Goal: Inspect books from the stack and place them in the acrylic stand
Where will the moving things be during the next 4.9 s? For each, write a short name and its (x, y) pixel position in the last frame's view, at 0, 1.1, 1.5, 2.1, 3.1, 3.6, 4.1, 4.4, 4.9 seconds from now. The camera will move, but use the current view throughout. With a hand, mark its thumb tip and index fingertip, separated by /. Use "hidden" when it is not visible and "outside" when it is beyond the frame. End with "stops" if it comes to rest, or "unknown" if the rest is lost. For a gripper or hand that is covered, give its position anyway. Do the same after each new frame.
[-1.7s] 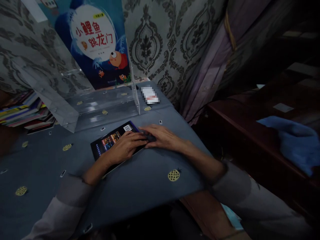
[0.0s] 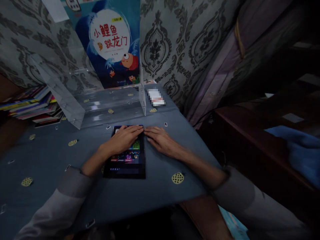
dark blue military sports book: (126, 151) (127, 151) (126, 151) (125, 151) (123, 153) (119, 155) (116, 157) (119, 153) (125, 153)
left hand: (138, 136)/(145, 131) (136, 134)/(145, 130) (137, 143)/(146, 139) (133, 162)/(147, 158) (133, 198)/(144, 182) (122, 200)/(130, 182) (106, 200)/(112, 185) (105, 199)/(113, 184) (112, 191)/(113, 176)
right hand: (147, 139)/(140, 134) (144, 143)/(138, 135) (145, 155)/(139, 144) (147, 177)/(138, 164) (149, 190)/(137, 184) (134, 192)/(118, 187) (99, 191)/(95, 189) (100, 182)/(97, 179) (121, 139)/(116, 133)

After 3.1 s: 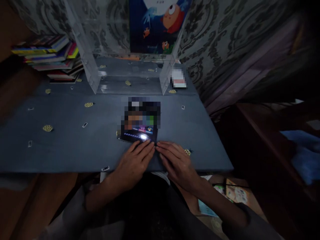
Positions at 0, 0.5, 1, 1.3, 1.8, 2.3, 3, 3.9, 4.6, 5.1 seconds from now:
dark blue military sports book: (141, 122) (137, 123) (135, 123) (137, 121) (141, 123) (144, 160) (144, 121) (142, 123) stops
left hand: (144, 159)/(156, 149) (135, 158)/(143, 147) (121, 155)/(126, 147) (120, 155)/(127, 146) (126, 151)/(128, 139) (116, 169)/(134, 163) (126, 111)/(125, 104) (136, 107)/(139, 102) (152, 105)/(158, 101) (149, 103)/(157, 94)
right hand: (161, 155)/(152, 148) (148, 154)/(135, 147) (118, 146)/(113, 145) (118, 141)/(113, 139) (137, 111)/(132, 105) (137, 141)/(130, 134) (155, 114)/(153, 105) (153, 121)/(148, 111) (153, 115)/(149, 106) (153, 110)/(148, 102)

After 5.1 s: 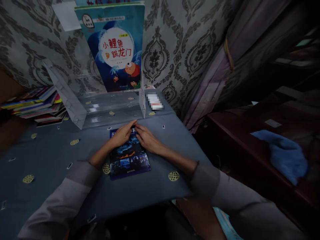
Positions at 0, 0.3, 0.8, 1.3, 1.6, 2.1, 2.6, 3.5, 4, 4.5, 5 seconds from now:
left hand: (131, 130)/(138, 121) (131, 130)/(137, 120) (131, 136)/(140, 129) (133, 159)/(146, 150) (131, 177)/(148, 165) (126, 194)/(142, 179) (105, 200)/(117, 181) (108, 185)/(116, 170) (115, 150)/(118, 139) (119, 176)/(130, 165) (125, 159)/(127, 145)
right hand: (136, 135)/(131, 129) (136, 136)/(131, 129) (138, 151)/(134, 140) (143, 177)/(138, 161) (147, 178)/(144, 175) (148, 178)/(143, 178) (130, 189)/(120, 181) (121, 135)/(116, 130) (134, 146)/(128, 137) (140, 182)/(128, 176) (136, 148)/(130, 139)

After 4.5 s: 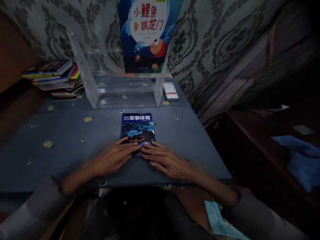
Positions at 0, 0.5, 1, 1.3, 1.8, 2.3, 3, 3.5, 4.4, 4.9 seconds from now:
dark blue military sports book: (138, 134) (139, 134) (139, 134) (132, 134) (129, 136) (130, 138) (133, 132) (139, 122) (147, 130) (147, 131)
left hand: (131, 154)/(142, 146) (137, 141)/(139, 129) (137, 158)/(143, 139) (120, 151)/(131, 138) (153, 138)/(150, 126) (139, 125)/(135, 114) (129, 107)/(127, 111) (124, 107)/(128, 112) (143, 115)/(143, 112) (146, 119)/(142, 111)
right hand: (150, 163)/(139, 156) (147, 133)/(142, 124) (148, 124)/(145, 116) (153, 117)/(150, 118) (155, 116)/(153, 122) (149, 125)/(148, 119) (149, 122)/(149, 115) (152, 118)/(149, 121) (154, 118)/(146, 121) (156, 119)/(146, 122)

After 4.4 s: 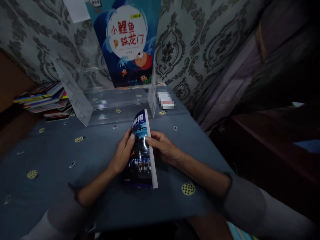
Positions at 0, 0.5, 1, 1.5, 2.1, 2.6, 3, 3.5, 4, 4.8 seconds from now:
dark blue military sports book: (139, 150) (140, 152) (141, 154) (138, 140) (128, 138) (130, 139) (131, 136) (129, 135) (127, 132) (125, 129)
left hand: (133, 133)/(135, 127) (137, 137)/(134, 126) (143, 143)/(137, 127) (120, 126)/(120, 124) (104, 129)/(111, 120) (108, 129)/(116, 129) (111, 130)/(117, 131) (112, 129)/(117, 131) (116, 130)/(119, 130) (120, 142)/(119, 140)
right hand: (144, 138)/(138, 140) (145, 139)/(137, 141) (147, 140)/(139, 142) (150, 133)/(141, 137) (150, 139)/(148, 143) (149, 140)/(145, 142) (148, 141)/(141, 135) (147, 141)/(142, 138) (147, 139)/(142, 130) (148, 139)/(142, 127)

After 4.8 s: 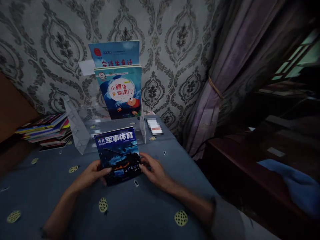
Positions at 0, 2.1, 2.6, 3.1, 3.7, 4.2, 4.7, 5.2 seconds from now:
dark blue military sports book: (119, 156) (128, 111) stops
left hand: (114, 169)/(114, 167) (118, 117)/(116, 118) (116, 115)/(114, 120) (114, 114)/(115, 118) (114, 114)/(112, 117) stops
right hand: (140, 165)/(135, 154) (143, 110)/(141, 105) (143, 111)/(142, 107) (143, 112)/(141, 105) (142, 106)/(138, 103) (142, 108)/(138, 105) stops

